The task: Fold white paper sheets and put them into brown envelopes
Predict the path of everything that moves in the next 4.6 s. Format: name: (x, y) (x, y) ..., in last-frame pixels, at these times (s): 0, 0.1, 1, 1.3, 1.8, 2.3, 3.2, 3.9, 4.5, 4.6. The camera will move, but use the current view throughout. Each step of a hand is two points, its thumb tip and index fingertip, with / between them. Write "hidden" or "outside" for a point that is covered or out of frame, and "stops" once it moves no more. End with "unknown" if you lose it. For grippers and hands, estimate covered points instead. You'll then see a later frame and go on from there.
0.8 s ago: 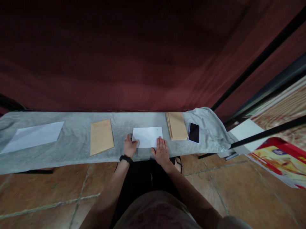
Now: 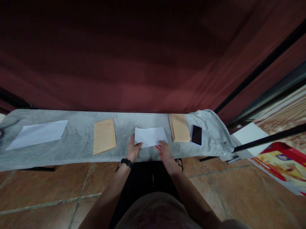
right hand: (161, 140)/(157, 139) (164, 142)/(162, 139) (151, 144)/(150, 138) (151, 143)/(150, 136) (148, 136)/(149, 130) (155, 136)/(159, 129) (158, 138)/(163, 131) (161, 143)/(166, 136) (151, 139)/(150, 133) (150, 139)/(149, 132)

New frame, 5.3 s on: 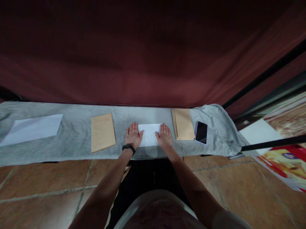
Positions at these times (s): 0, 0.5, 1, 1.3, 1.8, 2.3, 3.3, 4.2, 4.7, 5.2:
folded white paper sheet: (149, 135) (150, 135) (151, 135) (151, 135) (151, 135) (152, 134) (150, 149) (151, 134) (152, 139) (152, 138)
right hand: (157, 133)/(162, 125) (162, 138)/(168, 130) (152, 151)/(151, 142) (152, 153)/(151, 144) (152, 153)/(151, 145) (158, 150)/(159, 140) (162, 156)/(159, 155) (163, 137)/(161, 137) (162, 141)/(163, 135) (153, 138)/(152, 133)

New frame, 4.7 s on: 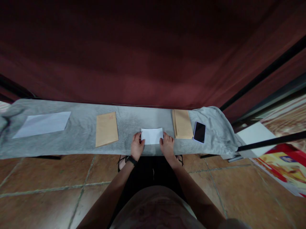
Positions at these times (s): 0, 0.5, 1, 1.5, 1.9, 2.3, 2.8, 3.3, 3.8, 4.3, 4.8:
folded white paper sheet: (152, 136) (152, 136) (152, 136) (153, 136) (153, 136) (152, 136) (152, 136) (152, 136) (154, 126) (154, 134) (152, 136)
left hand: (143, 140)/(142, 133) (153, 143)/(156, 135) (152, 140)/(150, 132) (152, 140)/(146, 131) (154, 139)/(150, 131) (163, 137)/(163, 131) (160, 141)/(161, 133) (147, 144)/(151, 139) (145, 133)/(142, 123) (148, 136)/(146, 133) (144, 135)/(142, 126)
right hand: (162, 139)/(163, 133) (153, 136)/(153, 131) (155, 138)/(159, 130) (157, 138)/(162, 131) (157, 147)/(160, 138) (157, 147)/(160, 139) (158, 149)/(159, 141) (158, 144)/(158, 137) (157, 132)/(154, 130) (161, 135)/(161, 132) (157, 138)/(156, 133)

